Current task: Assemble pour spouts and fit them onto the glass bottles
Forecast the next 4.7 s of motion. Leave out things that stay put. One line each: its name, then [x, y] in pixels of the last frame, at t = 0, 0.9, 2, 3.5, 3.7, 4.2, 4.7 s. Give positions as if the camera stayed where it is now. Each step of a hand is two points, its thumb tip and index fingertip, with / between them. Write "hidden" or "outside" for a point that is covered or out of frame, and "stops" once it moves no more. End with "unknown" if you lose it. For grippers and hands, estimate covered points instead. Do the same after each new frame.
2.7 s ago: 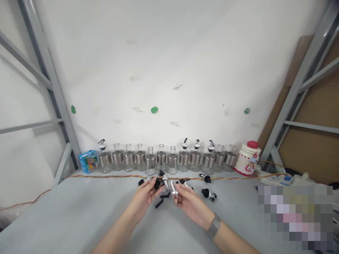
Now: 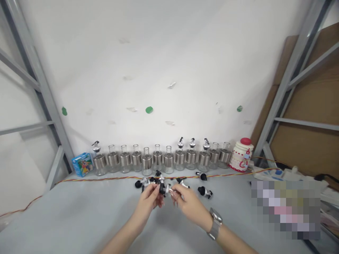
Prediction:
black rubber stopper: [162, 189] [157, 194] [161, 199] [163, 193] [167, 185] [162, 190] [167, 199]
silver pour spout: [168, 189] [162, 197] [165, 199] [169, 194] [172, 186] [166, 191] hidden
left hand: [161, 186]/[162, 190] [156, 187]/[159, 186] [159, 191]/[163, 200] [157, 184]/[161, 203] [157, 185]/[163, 206] [158, 185]/[164, 199] [168, 197]/[171, 202]
right hand: [172, 191]/[172, 199] [167, 202]/[165, 207] [169, 199]/[172, 208] [170, 187]/[170, 201] [173, 183]/[170, 193] [168, 193]/[162, 189] [170, 193]/[168, 199]

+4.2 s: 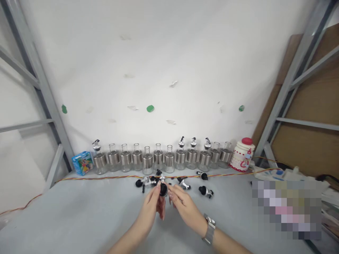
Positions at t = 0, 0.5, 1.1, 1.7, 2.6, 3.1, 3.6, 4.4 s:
black rubber stopper: [163, 189] [168, 199] [167, 200] [166, 201] [165, 200] [161, 198] [158, 188] [158, 192]
silver pour spout: [167, 190] hidden hidden hidden hidden [163, 203] [162, 186] [157, 186]
left hand: [160, 184]/[165, 199] [169, 197]/[172, 201] [164, 192]/[169, 194] [163, 196]/[163, 206] [163, 190]/[164, 204] [160, 186]/[164, 211] [160, 181]/[159, 186] [164, 187]/[159, 188]
right hand: [170, 192]/[163, 189] [171, 193]/[170, 199] [169, 190]/[166, 194] [161, 206]/[168, 200] [163, 201]/[166, 214] [162, 204]/[165, 207] [177, 186]/[172, 181] [177, 189]/[171, 189]

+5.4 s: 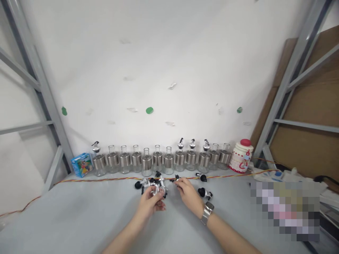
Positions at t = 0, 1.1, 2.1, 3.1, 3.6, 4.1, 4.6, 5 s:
black rubber stopper: [159, 193] [157, 201] [156, 208] hidden [158, 201] [161, 206] stops
silver pour spout: [156, 190] [162, 196] [158, 201] hidden [162, 196] [164, 200] stops
black spout lever cap: hidden hidden hidden hidden hidden [174, 192] [169, 198] [168, 197]
left hand: [165, 191]/[161, 191] [169, 196]/[167, 199] [159, 186]/[163, 201] unknown
right hand: [180, 187]/[172, 183] [178, 179]/[174, 181] [177, 181]/[173, 181] [186, 183]/[183, 183] [182, 177]/[182, 173] [176, 188]/[176, 188] [172, 195]/[172, 193] [173, 195]/[172, 194]

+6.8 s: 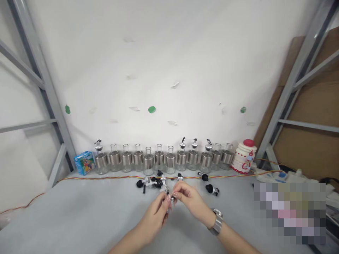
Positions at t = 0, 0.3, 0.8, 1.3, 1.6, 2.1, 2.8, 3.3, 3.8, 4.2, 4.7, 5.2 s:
black rubber stopper: hidden hidden [164, 213] [163, 215] [156, 210] [155, 206] [183, 191] [199, 182] stops
silver pour spout: [169, 201] [169, 201] [167, 205] [167, 206] [158, 203] [158, 199] [184, 186] [201, 178] stops
black spout lever cap: [172, 198] [172, 199] [172, 199] [171, 197] [163, 196] hidden hidden [201, 174] stops
black rubber stopper: [139, 184] [139, 184] [139, 184] [139, 184] [139, 184] [139, 184] [139, 184] [139, 184] [141, 183] [146, 177] [158, 183] [158, 184]
silver pour spout: [164, 189] [164, 189] [164, 189] [164, 189] [164, 189] [164, 189] [164, 189] [164, 189] [170, 190] [180, 185] [170, 189] [171, 188]
black spout lever cap: hidden hidden hidden hidden hidden [163, 196] [163, 196] [163, 196] [169, 193] [173, 187] stops
left hand: [170, 196]/[173, 205] [170, 196]/[172, 205] [168, 194]/[171, 204] [169, 196]/[171, 204] [162, 186]/[162, 204] [162, 186]/[159, 202] [150, 181]/[150, 179] [135, 184]/[139, 172] [142, 184]/[142, 181] [150, 177]/[149, 174] [161, 187]/[159, 179] [157, 180]/[157, 178]
right hand: [174, 193]/[175, 196] [172, 194]/[175, 198] [173, 193]/[174, 198] [173, 193]/[174, 198] [178, 191]/[168, 192] [175, 191]/[168, 195] [188, 177]/[188, 179] [171, 198]/[162, 188] [174, 194]/[168, 189] [180, 180]/[178, 177] [171, 193]/[167, 187] [175, 186]/[170, 181]

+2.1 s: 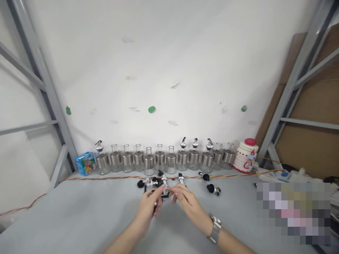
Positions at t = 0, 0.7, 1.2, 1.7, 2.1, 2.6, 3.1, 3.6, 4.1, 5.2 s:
black rubber stopper: [156, 207] [184, 191] [201, 182] stops
silver pour spout: [158, 200] [185, 186] [202, 178] stops
black rubber stopper: [140, 184] [140, 184] [140, 184] [141, 184] [146, 178] [158, 184] [158, 185] [163, 189] [163, 190] [161, 202]
silver pour spout: [165, 189] [165, 189] [165, 189] [171, 190] [181, 185] [171, 189] [171, 188] [172, 189] [170, 190] [166, 202]
black spout lever cap: [164, 196] [164, 196] [164, 196] [170, 193] [174, 187] stops
left hand: [162, 186]/[160, 202] [151, 181]/[151, 179] [136, 184]/[140, 173] [143, 184]/[143, 181] [151, 177]/[149, 174] [162, 187]/[160, 179] [158, 180]/[158, 178] [169, 194]/[167, 187] [164, 189]/[161, 184] [159, 187]/[162, 208]
right hand: [176, 191]/[168, 195] [189, 177]/[189, 179] [172, 198]/[163, 188] [175, 194]/[169, 189] [181, 180]/[179, 177] [172, 193]/[168, 187] [175, 186]/[171, 181] [176, 188]/[175, 189] [175, 190]/[171, 189] [173, 205]/[167, 208]

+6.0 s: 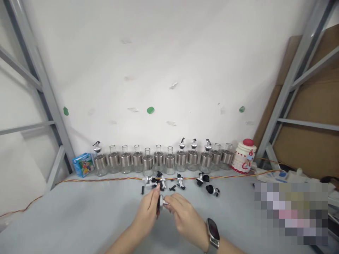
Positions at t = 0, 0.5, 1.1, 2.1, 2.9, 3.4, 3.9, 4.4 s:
black rubber stopper: [158, 202] [159, 206] hidden hidden [171, 183] [173, 182] [173, 203] [157, 199]
silver pour spout: [163, 202] [161, 209] [165, 212] [164, 206] [174, 187] [176, 186] [167, 200] [161, 194]
left hand: [159, 190]/[162, 205] [157, 195]/[157, 213] [162, 202]/[164, 210] [157, 195]/[161, 206] [145, 182]/[140, 188] [163, 206]/[163, 199] [159, 203]/[169, 190] [165, 196]/[163, 190]
right hand: [173, 208]/[163, 208] [173, 219]/[159, 211] [165, 214]/[167, 223] [169, 209]/[163, 214] [175, 188]/[172, 194] [177, 187]/[175, 191] [164, 200]/[166, 209] [175, 191]/[173, 189]

